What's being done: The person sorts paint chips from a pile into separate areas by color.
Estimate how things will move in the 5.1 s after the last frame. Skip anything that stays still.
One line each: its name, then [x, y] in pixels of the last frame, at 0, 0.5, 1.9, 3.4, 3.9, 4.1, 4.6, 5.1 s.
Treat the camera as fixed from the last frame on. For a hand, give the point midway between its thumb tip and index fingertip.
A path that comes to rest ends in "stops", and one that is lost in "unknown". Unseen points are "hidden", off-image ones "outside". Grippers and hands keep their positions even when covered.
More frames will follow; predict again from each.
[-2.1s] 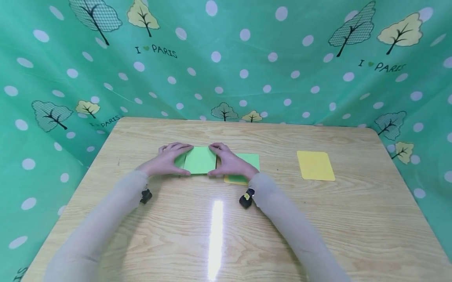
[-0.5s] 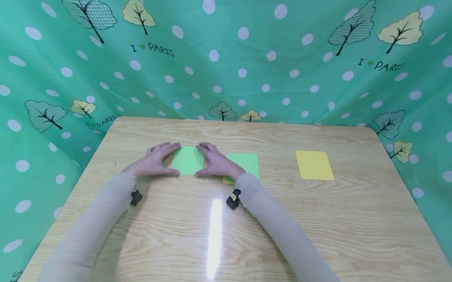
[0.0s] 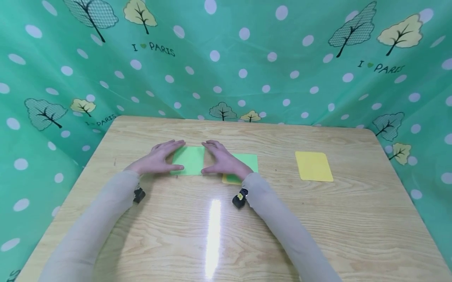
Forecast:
green square paint chip: [246, 164] [246, 164] [246, 164] [242, 167] [241, 167] [239, 166] [232, 164] [225, 161]
left hand: [180, 156] [190, 156] [229, 162] [232, 166] [230, 166] [228, 165] [221, 163] [214, 161]

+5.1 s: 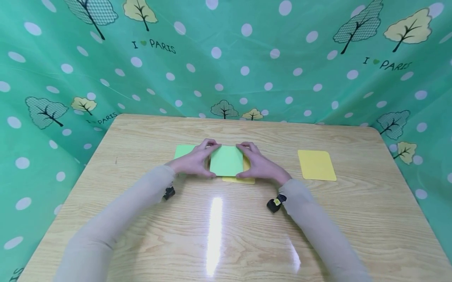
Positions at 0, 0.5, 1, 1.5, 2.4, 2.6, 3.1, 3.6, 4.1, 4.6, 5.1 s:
green square paint chip: [227, 161] [216, 159] [204, 158] [199, 158] [191, 157] stops
left hand: [216, 160] [205, 159] [192, 158] [186, 158] [177, 159] [176, 159] [177, 159] [185, 156] [193, 157] [201, 158] [211, 161]
right hand: [234, 161] [223, 159] [210, 157] [206, 158] [196, 157] [195, 159] [196, 157] [202, 155] [213, 155] [225, 155] [235, 157]

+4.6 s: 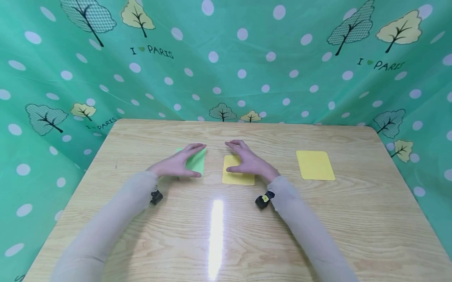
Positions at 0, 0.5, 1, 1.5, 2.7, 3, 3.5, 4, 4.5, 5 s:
yellow square paint chip: [237, 173] [237, 173] [237, 173] [237, 173] [241, 171] [241, 171] [243, 172] [251, 169] [262, 167] [278, 165]
left hand: [200, 161] [210, 164] [221, 168] [227, 170] [229, 169] [229, 170] [230, 171] [236, 168] [247, 166] [263, 163]
right hand: [223, 156] [234, 159] [243, 164] [246, 170] [248, 172] [248, 172] [249, 172] [257, 169] [269, 168] [286, 167]

